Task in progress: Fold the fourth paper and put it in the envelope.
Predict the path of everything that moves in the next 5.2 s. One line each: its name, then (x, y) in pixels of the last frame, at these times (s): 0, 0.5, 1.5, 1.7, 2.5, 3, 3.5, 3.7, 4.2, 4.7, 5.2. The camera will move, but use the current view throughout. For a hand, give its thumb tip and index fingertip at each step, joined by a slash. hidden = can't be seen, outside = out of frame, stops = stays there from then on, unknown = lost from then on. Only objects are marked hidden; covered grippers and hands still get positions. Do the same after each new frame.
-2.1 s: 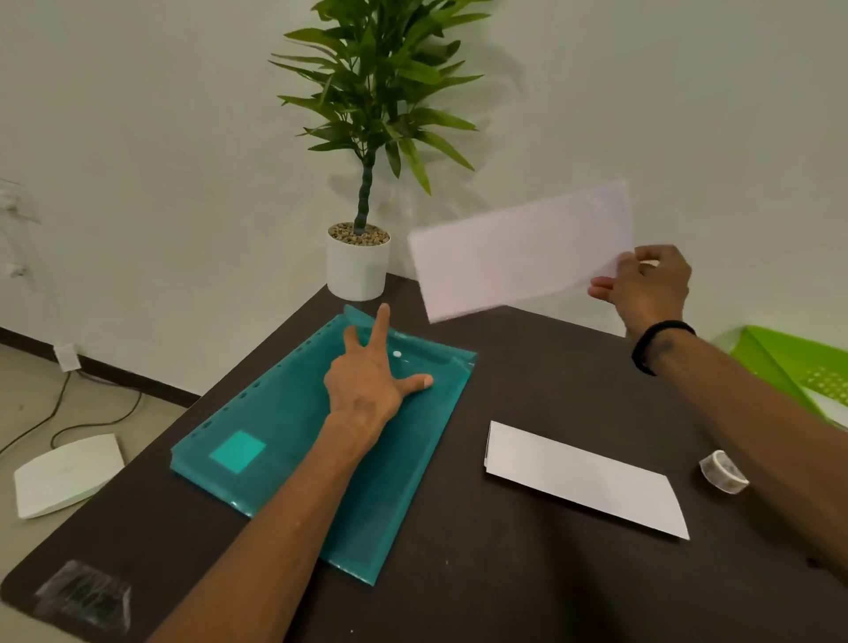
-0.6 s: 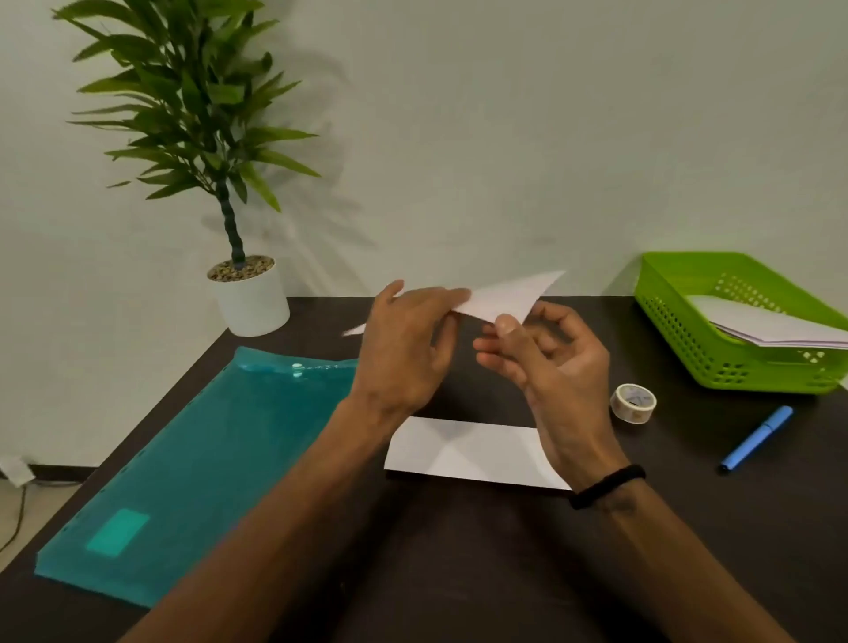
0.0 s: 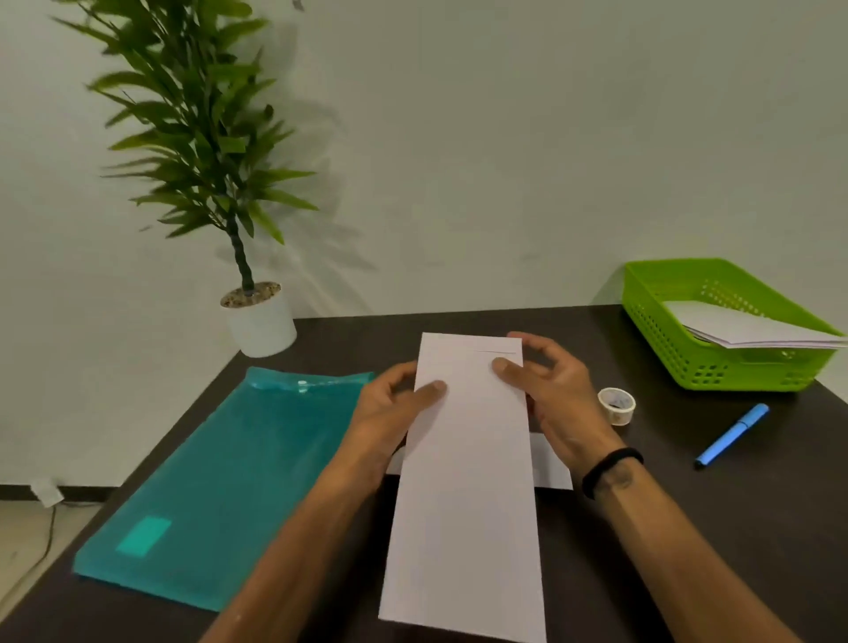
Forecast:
long pinkish-white envelope: (468, 471) (493, 494) (498, 507) (498, 507) (489, 514) (484, 531) (448, 544) (437, 547) (414, 559) (422, 442) (402, 356)
left hand: (443, 384)/(436, 362) (419, 389)/(420, 366) (421, 385)/(420, 375) (419, 381)/(418, 374) (413, 375)/(421, 386) (415, 376)/(425, 389) (428, 383)/(431, 394) (426, 382)/(427, 394) (434, 391)/(434, 401) (390, 372)/(419, 390) (438, 392)/(431, 366)
right hand: (497, 364)/(510, 336) (496, 393)/(504, 362) (490, 402)/(497, 367) (488, 403)/(494, 369) (472, 385)/(485, 359) (434, 436)/(456, 407) (431, 434)/(462, 413) (431, 438)/(458, 418) (441, 443)/(455, 431) (509, 359)/(519, 364) (506, 356)/(514, 362)

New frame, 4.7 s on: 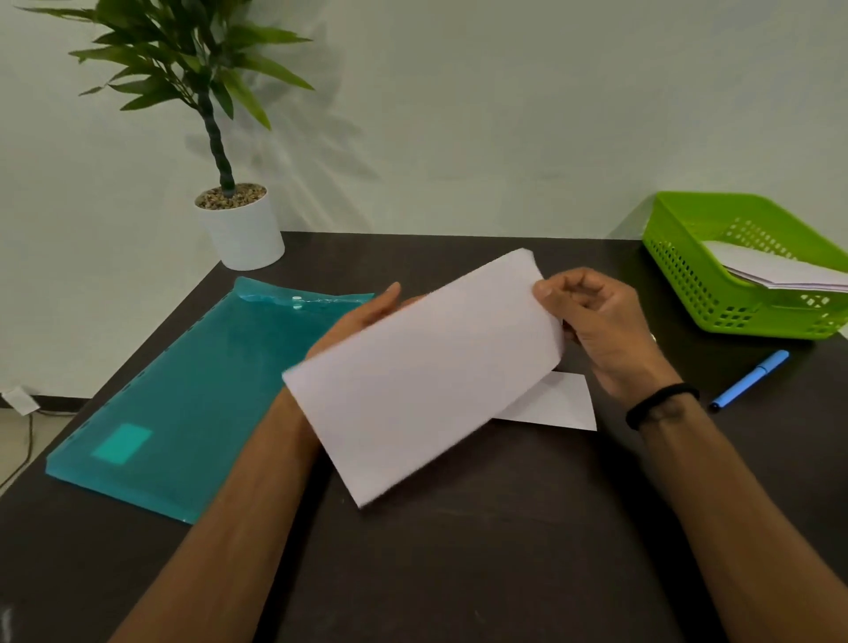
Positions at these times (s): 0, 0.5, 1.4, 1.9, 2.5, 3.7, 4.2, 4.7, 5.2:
long pinkish-white envelope: (431, 371) (413, 277) (402, 274) (422, 272) (416, 293) (385, 296) (394, 292) (367, 289) (351, 287)
folded white paper: (501, 395) (501, 395) (501, 395) (501, 395) (501, 395) (501, 395) (501, 395) (501, 395) (489, 382)
left hand: (399, 294)/(430, 316) (454, 319)/(444, 291) (451, 298)/(439, 282) (412, 280)/(420, 271) (409, 286)/(449, 262) (311, 255)/(347, 234) (343, 252)/(342, 239) (245, 250)/(317, 264) (215, 275)/(307, 261)
right hand: (535, 288)/(544, 294) (530, 285)/(536, 292) (510, 303)/(499, 282) (518, 301)/(499, 279) (519, 304)/(471, 285) (488, 326)/(464, 314) (502, 301)/(485, 305) (482, 339)/(491, 284) (517, 419)/(520, 364)

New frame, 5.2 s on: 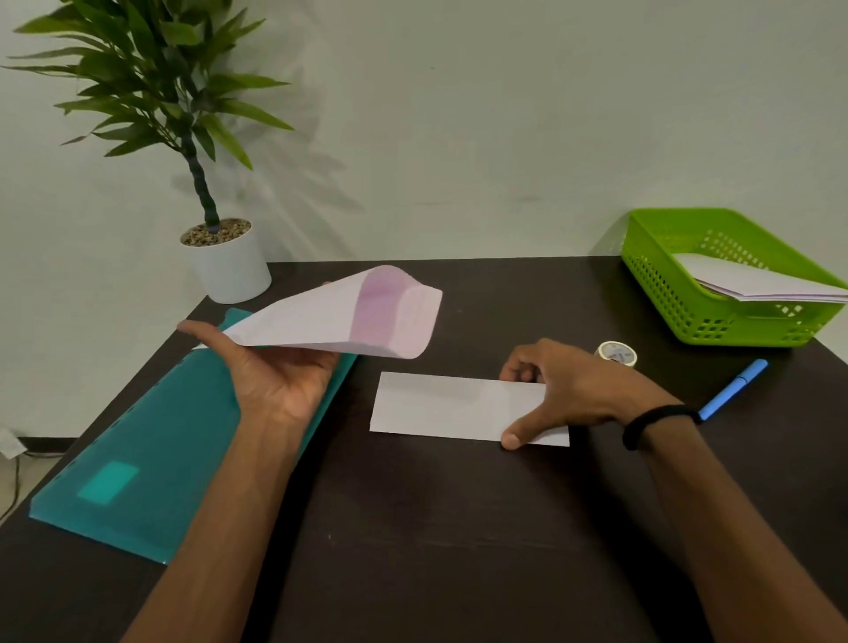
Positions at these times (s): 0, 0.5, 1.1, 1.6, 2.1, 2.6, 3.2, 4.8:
long pinkish-white envelope: (334, 318) (316, 314) (326, 310) (316, 311) (319, 318) (355, 327) (347, 317) (371, 325)
folded white paper: (470, 408) (468, 341) (516, 278) (508, 315) (489, 334) (441, 337) (400, 320) hidden
left hand: (196, 315)/(290, 294) (179, 325)/(278, 294) (207, 293)/(275, 294) (206, 292)/(261, 292) (217, 288)/(263, 300) (277, 289)/(325, 303) (269, 288)/(302, 302) (338, 294)/(346, 297)
right hand: (503, 442)/(505, 385) (512, 349)/(504, 339) (556, 305)/(552, 284) (555, 328)/(543, 310) (549, 347)/(532, 331) (512, 326)/(512, 324) (514, 326)/(514, 319) (481, 335)/(495, 321)

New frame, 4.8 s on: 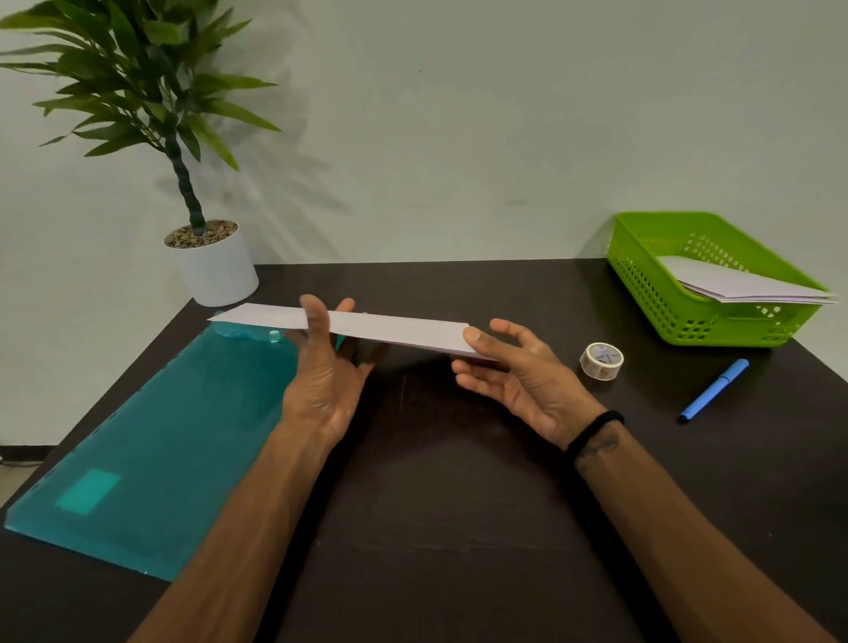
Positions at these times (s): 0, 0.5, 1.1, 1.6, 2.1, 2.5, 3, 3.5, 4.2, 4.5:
long pinkish-white envelope: (360, 327) (432, 371) (471, 429) (475, 458) (490, 501) (487, 502) (486, 492) (485, 485) (502, 493) (502, 482)
right hand: (471, 337)/(485, 322) (489, 341)/(502, 335) (480, 367)/(472, 351) (477, 364)/(469, 355) (459, 366)/(475, 360) (457, 368)/(476, 344) (479, 362)/(483, 338) (488, 331)/(484, 329) (466, 361)/(476, 337) (487, 347)/(477, 335)

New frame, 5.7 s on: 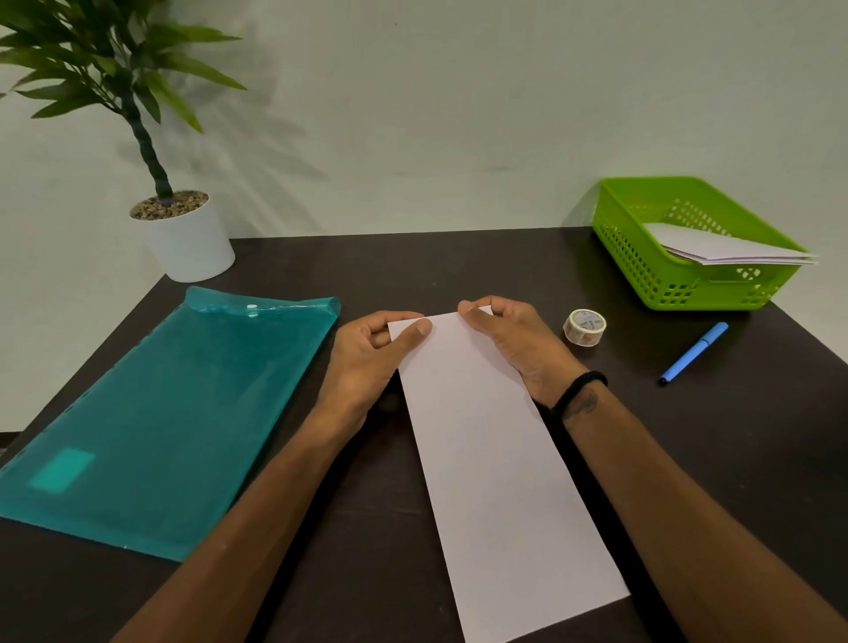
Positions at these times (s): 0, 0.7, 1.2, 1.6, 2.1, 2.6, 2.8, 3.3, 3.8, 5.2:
long pinkish-white envelope: (488, 457) (491, 463) (492, 460) (493, 460) (487, 455) (479, 455) (474, 432) (448, 377) (473, 348) (475, 435)
left hand: (424, 324)/(417, 315) (426, 322)/(424, 324) (418, 322)/(424, 327) (417, 318)/(425, 324) (405, 311)/(420, 341) (397, 306)/(410, 347) (373, 299)/(393, 341) (343, 288)/(339, 285) (327, 334)/(323, 321) (476, 446)/(458, 397)
right hand: (462, 301)/(459, 320) (446, 322)/(460, 324) (463, 308)/(455, 330) (466, 305)/(459, 326) (471, 300)/(459, 327) (476, 292)/(460, 323) (444, 337)/(437, 330) (467, 363)/(464, 349) (511, 327)/(512, 315) (497, 444)/(489, 391)

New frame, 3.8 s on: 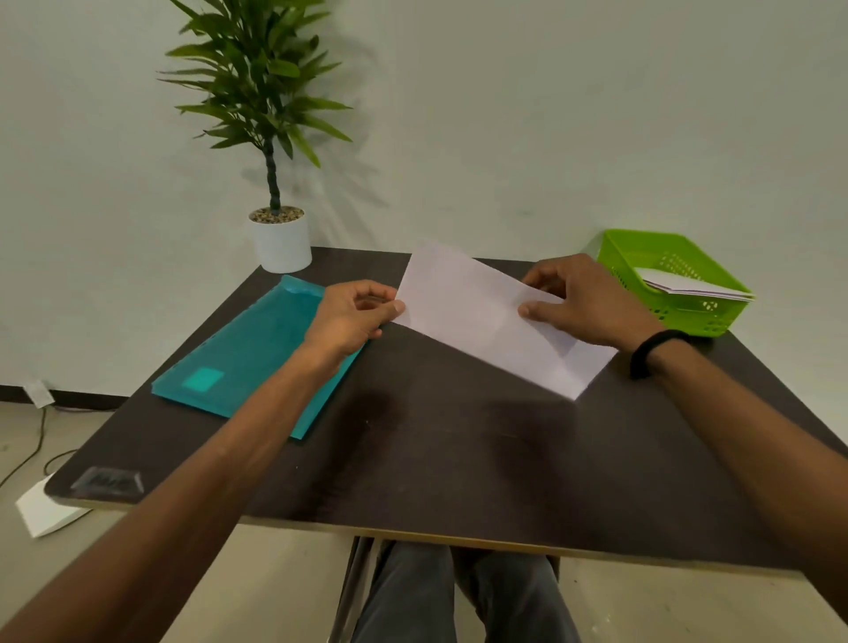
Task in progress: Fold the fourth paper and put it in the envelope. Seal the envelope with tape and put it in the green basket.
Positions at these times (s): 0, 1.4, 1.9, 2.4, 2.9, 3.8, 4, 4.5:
long pinkish-white envelope: (497, 318) (492, 381) stops
small tape roll: (579, 333) (579, 333) (579, 333) (579, 333) (510, 302) (478, 315) stops
left hand: (403, 301)/(400, 294) (491, 395)/(480, 366) (487, 378)/(462, 339) (478, 369)/(449, 335) (488, 313)/(477, 293) (474, 313)/(468, 303) (468, 310)/(463, 304) (463, 306)/(459, 301)
right hand: (523, 309)/(524, 301) (506, 397)/(503, 365) (515, 390)/(532, 355) (564, 349)/(583, 321) (511, 306)/(514, 307) (480, 321)/(481, 318) stops

